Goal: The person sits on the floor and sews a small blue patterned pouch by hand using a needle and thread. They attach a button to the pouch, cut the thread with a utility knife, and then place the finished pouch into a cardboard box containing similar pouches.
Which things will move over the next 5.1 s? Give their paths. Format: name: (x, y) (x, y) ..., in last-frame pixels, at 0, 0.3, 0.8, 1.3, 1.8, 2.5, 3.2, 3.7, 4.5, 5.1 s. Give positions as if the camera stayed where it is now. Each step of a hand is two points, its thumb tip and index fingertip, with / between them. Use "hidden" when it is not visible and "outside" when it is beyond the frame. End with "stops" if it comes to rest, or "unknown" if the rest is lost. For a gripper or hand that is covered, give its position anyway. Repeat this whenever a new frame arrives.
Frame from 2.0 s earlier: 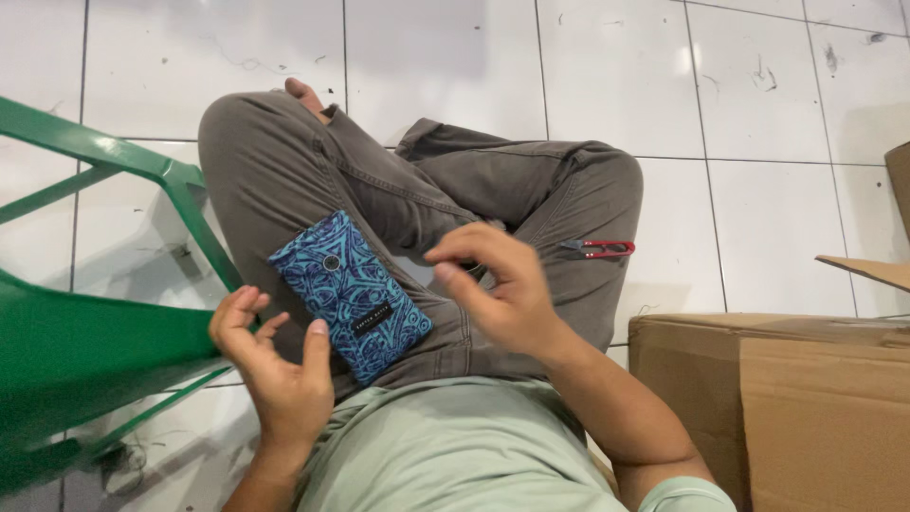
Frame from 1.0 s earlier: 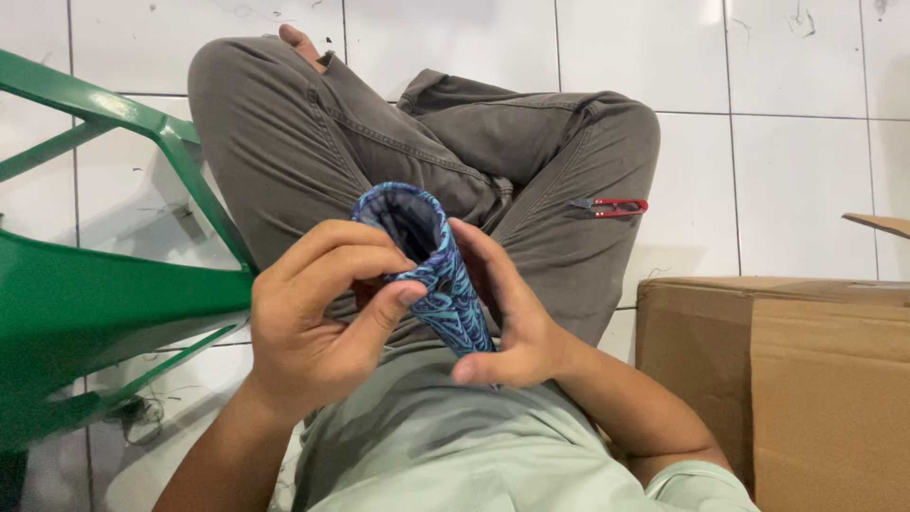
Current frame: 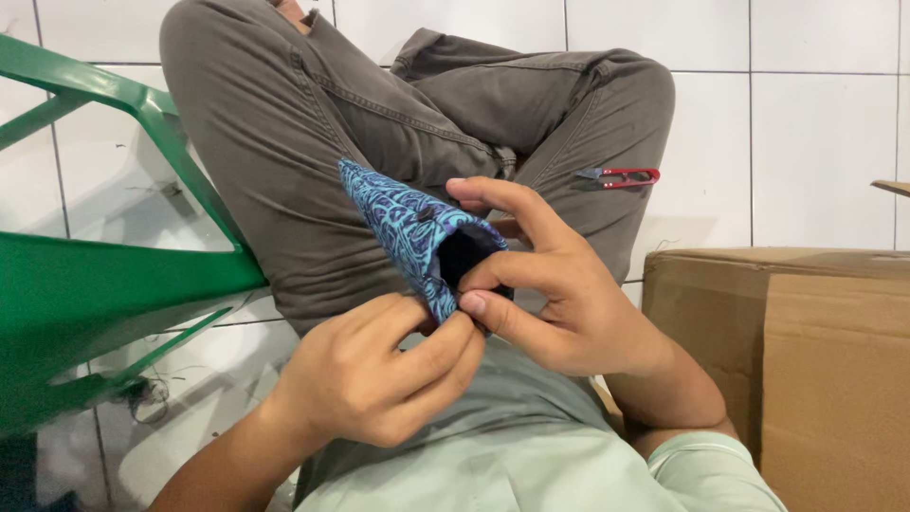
blue patterned pouch: (419, 235) (428, 255) (442, 270) (446, 298) (449, 301) (470, 316) (492, 253) (462, 301) (479, 304) (481, 304)
sewing needle with thread: hidden (480, 267) (662, 56) hidden hidden hidden hidden (514, 298) hidden hidden
left hand: (451, 359)/(465, 330) (458, 342)/(472, 327) (425, 241)/(409, 226) (427, 228)/(419, 226) (433, 237)/(424, 235) (477, 268)/(462, 261) (487, 291)/(466, 211) (437, 322)/(459, 254) (466, 334)/(475, 263) (468, 330)/(476, 263)
right hand: (470, 306)/(464, 301) (515, 260)/(506, 279) (685, 54)/(642, 78) (823, 13)/(790, 63) (880, 66)/(842, 115) (891, 74)/(847, 140) (601, 192)/(584, 197) (529, 305)/(520, 275) (521, 307)/(519, 288) (530, 303)/(526, 286)

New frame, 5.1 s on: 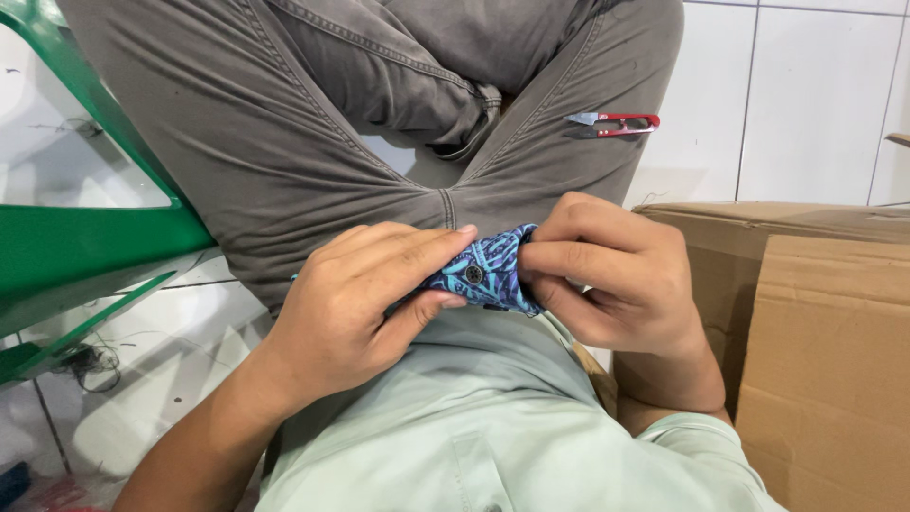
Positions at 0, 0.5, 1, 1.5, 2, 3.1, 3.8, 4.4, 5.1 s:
blue patterned pouch: (472, 273) (470, 267) (456, 267) (454, 270) (447, 271) (448, 273) (449, 275) stops
left hand: (457, 305)/(467, 229) (461, 298)/(466, 225) (444, 262)/(438, 237) (453, 278)/(440, 247) (435, 272)/(425, 249) (441, 288)/(429, 260) (438, 290)/(425, 269) (432, 293)/(430, 273) (430, 299)/(424, 276)
right hand: (529, 271)/(525, 255) (512, 267)/(507, 257) (495, 262)/(489, 247) (495, 264)/(483, 246) (482, 269)/(475, 252) (482, 267)/(478, 260) stops

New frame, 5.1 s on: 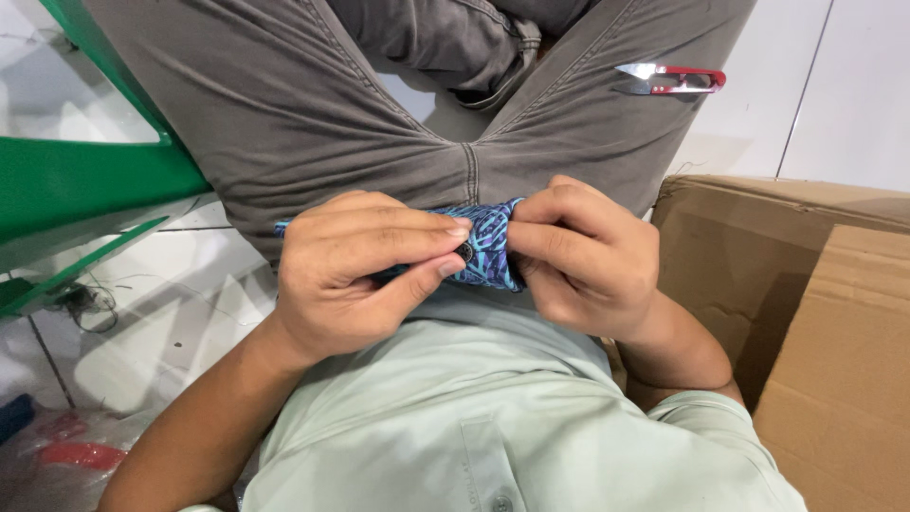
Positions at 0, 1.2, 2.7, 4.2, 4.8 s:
blue patterned pouch: (476, 247) (459, 253) (463, 204) (406, 164) (419, 166)
left hand: (455, 266)/(451, 240) (445, 272)/(439, 250) (460, 244)/(446, 187) (395, 163)/(366, 128) (411, 179)/(381, 136)
right hand: (513, 237)/(507, 228) (498, 257)/(501, 251) (487, 235)/(497, 227) (884, 141)/(895, 138) (477, 199)/(497, 184)

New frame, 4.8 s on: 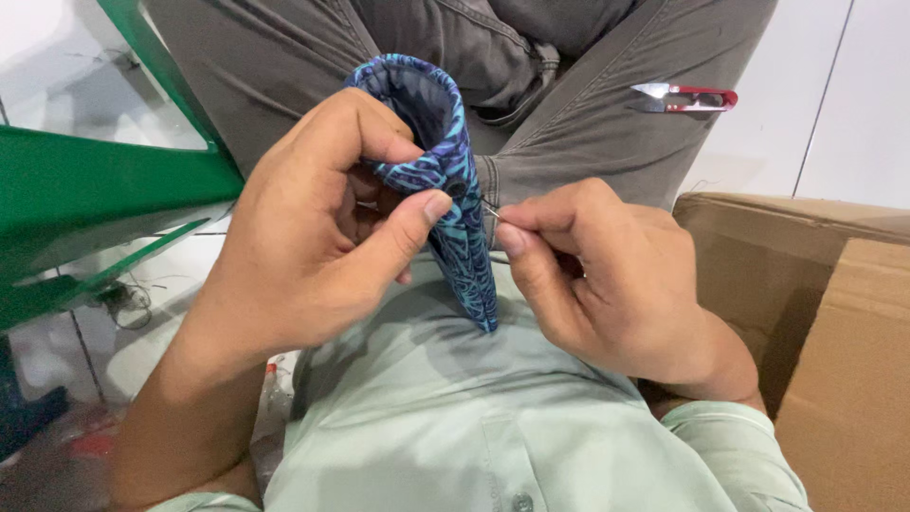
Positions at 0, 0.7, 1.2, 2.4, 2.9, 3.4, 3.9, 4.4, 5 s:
blue patterned pouch: (445, 196) (456, 183) (447, 179) (445, 201) (446, 193) (447, 190) (455, 185) (452, 174) (454, 158)
sewing needle with thread: (492, 210) (485, 194) (486, 199) (594, 156) (909, 101) (734, 142) (556, 184) (483, 176) (501, 167)
left hand: (437, 207)/(409, 168) (452, 210)/(423, 180) (464, 214)/(433, 187) (432, 185)/(406, 170) (427, 184)/(389, 169) (428, 168)/(387, 153) (442, 188)/(403, 175) (449, 190)/(408, 180) (477, 192)/(463, 178)
right hand: (499, 227)/(520, 214) (494, 205)/(502, 198) (497, 216)/(501, 205) (607, 155)/(606, 152) outside (909, 107)/outside (585, 206)/(595, 180) (512, 194)/(514, 177) (513, 191)/(514, 154)

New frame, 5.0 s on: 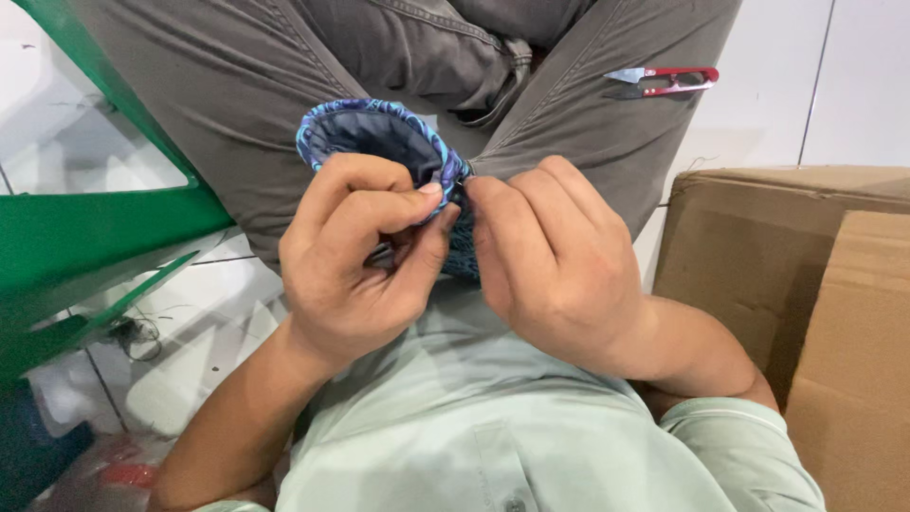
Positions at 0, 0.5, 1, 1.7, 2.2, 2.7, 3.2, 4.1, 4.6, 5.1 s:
blue patterned pouch: (419, 178) (431, 190) (436, 191) (432, 199) (441, 195) (453, 270) (460, 241) (447, 246) (377, 270) (389, 279)
sewing needle with thread: (464, 182) (469, 162) (471, 160) (469, 176) (477, 161) hidden hidden hidden hidden hidden
left hand: (448, 207)/(427, 196) (444, 189)/(423, 172) (442, 181)/(422, 168) (433, 185)/(411, 161) (443, 199)/(424, 161) (452, 262)/(387, 226) (442, 233)/(441, 202) (456, 286)/(461, 172) (349, 222)/(364, 81) (368, 205)/(427, 123)
right hand: (481, 203)/(471, 170) (509, 179)/(486, 153) (514, 180)/(490, 153) (480, 176)/(494, 169) (489, 163)/(498, 161) (534, 210)/(537, 184) (529, 229)/(519, 203) (497, 237)/(503, 234) unknown

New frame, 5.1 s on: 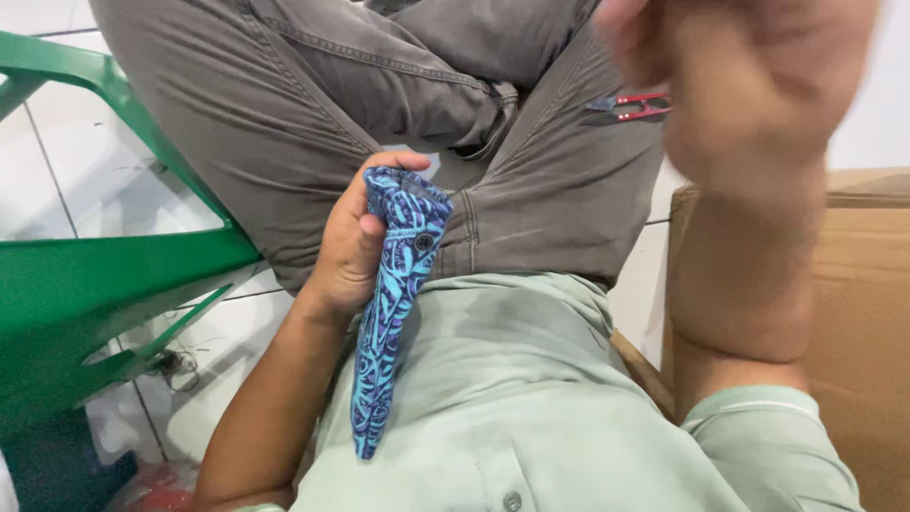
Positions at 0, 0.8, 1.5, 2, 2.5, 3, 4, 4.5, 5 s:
blue patterned pouch: (395, 292) (395, 236) (421, 233) (412, 258) (413, 265) (418, 242) (403, 251) (416, 250) (413, 256)
sewing needle with thread: hidden hidden hidden hidden (475, 291) hidden hidden (452, 293) (448, 297)
left hand: (372, 226)/(425, 159) (365, 212)/(340, 100) (382, 267)/(373, 171) (387, 275)/(378, 244) (419, 370)/(406, 363) (413, 324)/(418, 315) (433, 333)/(403, 338) (433, 314)/(425, 328) (425, 311)/(439, 330)
right hand: (619, 68)/(594, 53) (504, 106)/(476, 98) (587, 63)/(582, 48) (488, 183)/(492, 174) (497, 265)/(486, 254) (488, 298)/(477, 277) (490, 296)/(475, 279) (488, 292)/(475, 269) (484, 297)/(469, 273)

